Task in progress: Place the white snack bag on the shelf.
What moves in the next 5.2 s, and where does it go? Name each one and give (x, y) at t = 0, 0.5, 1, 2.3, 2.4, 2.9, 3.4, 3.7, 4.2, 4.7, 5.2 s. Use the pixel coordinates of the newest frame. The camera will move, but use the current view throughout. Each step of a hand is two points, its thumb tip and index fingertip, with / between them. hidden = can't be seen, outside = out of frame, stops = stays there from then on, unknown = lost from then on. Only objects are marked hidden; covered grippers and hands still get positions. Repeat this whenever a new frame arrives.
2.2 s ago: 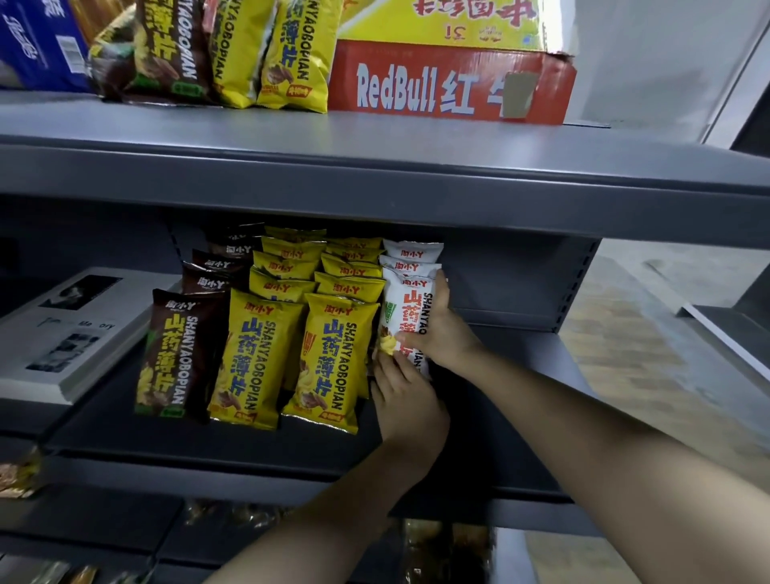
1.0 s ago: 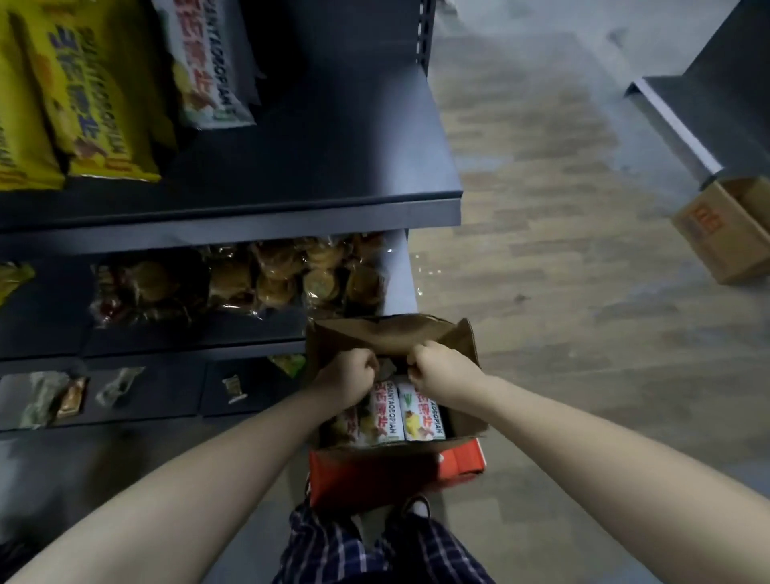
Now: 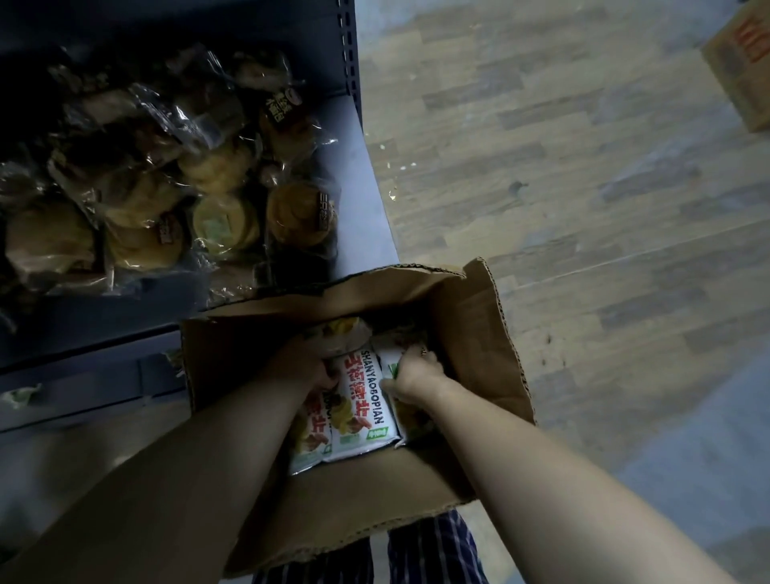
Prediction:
white snack bag: (310, 427) (316, 439) (299, 428) (220, 521) (180, 527) hidden hidden hidden hidden hidden hidden
white snack bag: (407, 391) (411, 397) (412, 388) (354, 471) (324, 480) hidden hidden hidden hidden hidden hidden
left hand: (338, 377)/(320, 358) (325, 358)/(309, 346) (288, 345)/(304, 347) (259, 372)/(292, 318) (179, 331)/(242, 284) unknown
right hand: (380, 377)/(423, 341) (387, 370)/(413, 351) (404, 370)/(411, 365) (297, 348)/(277, 346) (294, 331)/(236, 370) unknown

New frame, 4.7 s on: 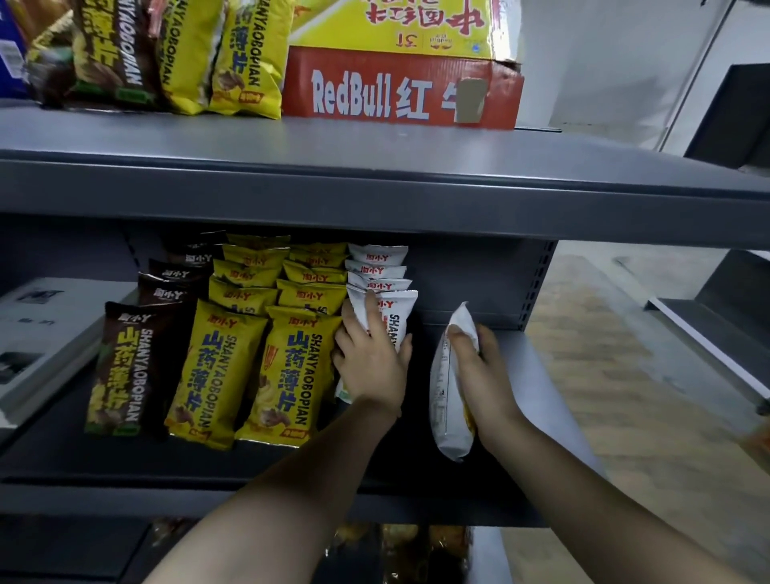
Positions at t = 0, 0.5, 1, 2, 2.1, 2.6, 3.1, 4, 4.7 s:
white snack bag: (379, 341) (381, 300) stops
white snack bag: (452, 383) (423, 382) (375, 371) (373, 368) (373, 367) (371, 377) (373, 373) (380, 380) (380, 380)
left hand: (414, 344)/(366, 301) (343, 390)/(335, 345) (336, 383)/(318, 329) (304, 422)/(298, 352) (304, 421)/(298, 350) (256, 409)/(250, 359) (259, 388)/(242, 346) outside outside
right hand: (455, 325)/(455, 314) (417, 331)/(440, 306) (351, 329)/(391, 306) (345, 432)/(343, 361) (344, 430)/(340, 361) (357, 438)/(355, 366) (362, 439)/(354, 364) outside outside

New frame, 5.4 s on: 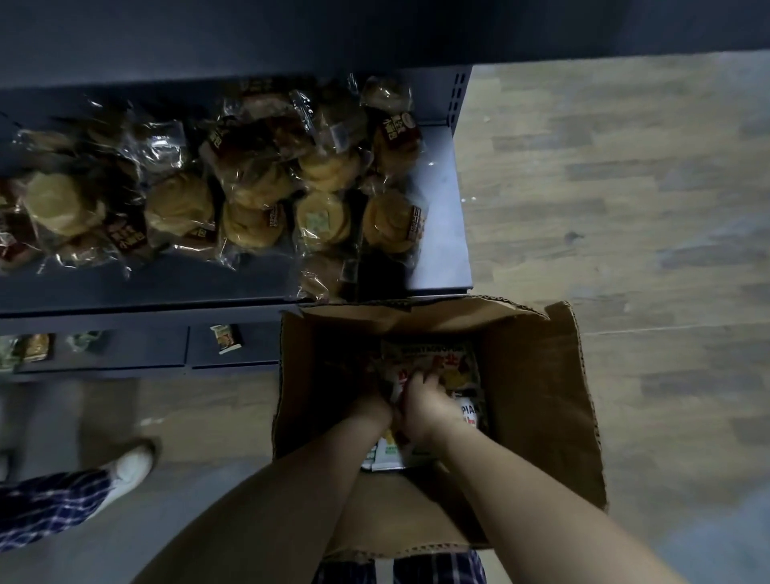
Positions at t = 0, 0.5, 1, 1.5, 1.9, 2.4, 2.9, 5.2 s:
white snack bag: (383, 434) (375, 430) (399, 410) (435, 485) (420, 558) hidden hidden hidden
white snack bag: (415, 427) (407, 424) (443, 402) (491, 453) outside hidden hidden hidden
left hand: (387, 387)/(374, 380) (378, 394)/(362, 377) (403, 385)/(403, 359) (436, 348)/(477, 394) (512, 295)/(447, 232) unknown
right hand: (396, 403)/(417, 378) (395, 394)/(423, 371) (427, 357)/(410, 383) (454, 317)/(445, 298) (488, 325)/(466, 397) unknown

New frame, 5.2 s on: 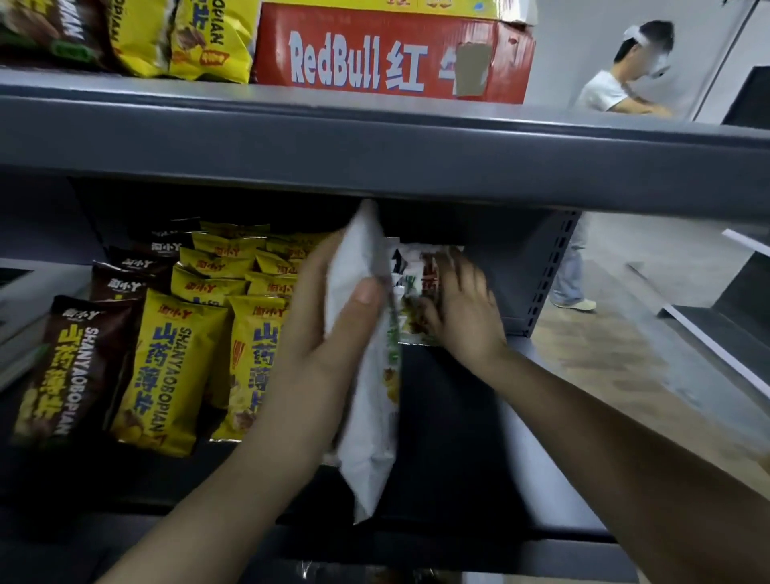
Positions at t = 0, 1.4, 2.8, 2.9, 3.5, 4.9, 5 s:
white snack bag: (363, 359) (435, 313) stops
white snack bag: (426, 293) (433, 253) stops
left hand: (393, 279)/(372, 219) (472, 421)/(422, 358) (455, 422)/(458, 394) (464, 441)/(470, 405) (327, 471)/(349, 378) outside outside
right hand: (420, 301)/(438, 259) (438, 289)/(479, 249) (464, 406)/(465, 371) (490, 434)/(491, 408) (401, 507)/(391, 411) outside outside

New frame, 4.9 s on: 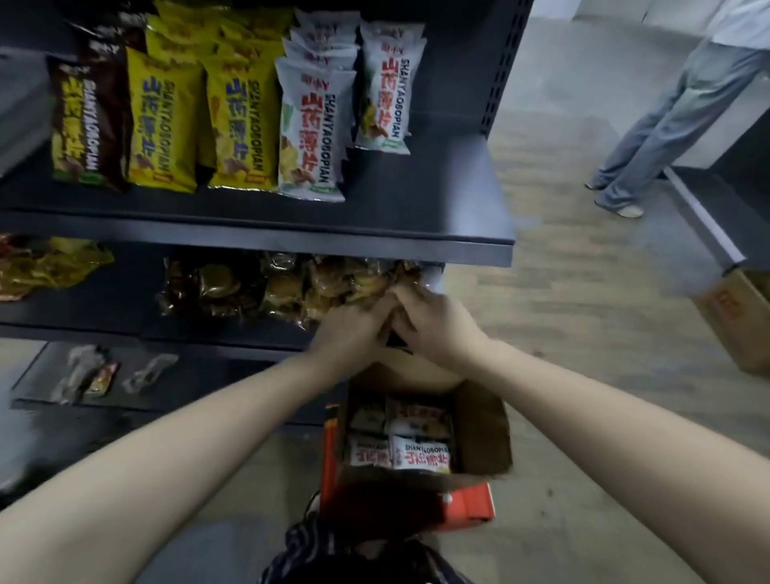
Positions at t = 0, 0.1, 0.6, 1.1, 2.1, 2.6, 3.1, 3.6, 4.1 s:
white snack bag: (371, 453) (371, 453) (371, 453) (368, 460) (392, 436) (416, 404) (429, 380) (441, 307) (454, 152)
white snack bag: (420, 455) (420, 455) (420, 455) (413, 467) (437, 421) (443, 411) (453, 375) (483, 301) (491, 176)
left hand: (386, 321)/(394, 308) (397, 361)/(408, 351) (392, 430)/(392, 440) (386, 459)/(382, 435) (397, 427)/(381, 421) (439, 361)/(441, 362) (468, 351)/(459, 320) (484, 295)/(452, 213) (501, 134)/(486, 37)
right hand: (390, 311)/(393, 295) (411, 357)/(417, 354) (443, 441)/(438, 419) (413, 471)/(407, 442) (428, 421)/(429, 412) (447, 358)/(414, 390) (451, 319)/(415, 333) (492, 239)/(417, 263) (500, 95)/(443, 119)

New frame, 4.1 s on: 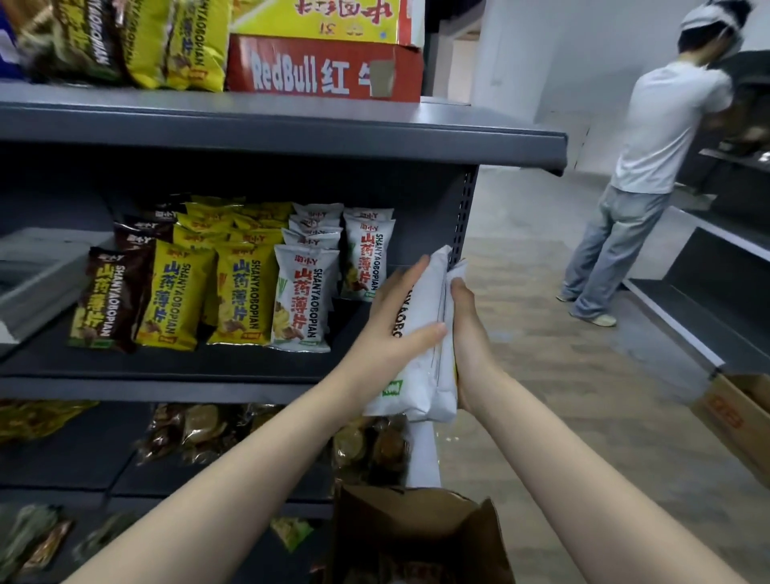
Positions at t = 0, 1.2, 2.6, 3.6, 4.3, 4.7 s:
white snack bag: (411, 340) (263, 255) (349, 277) (367, 283) stops
white snack bag: (449, 343) (365, 265) (364, 235) stops
left hand: (447, 322)/(429, 253) (267, 229)/(256, 198) (363, 260)/(356, 221) (391, 342)/(372, 269) (375, 305)/(369, 269) (368, 336)/(387, 308)
right hand: (449, 280)/(407, 296) (347, 244)/(384, 234) (382, 259)/(375, 254) (373, 249)/(377, 243) (369, 301)/(379, 232) (389, 300)/(389, 261)

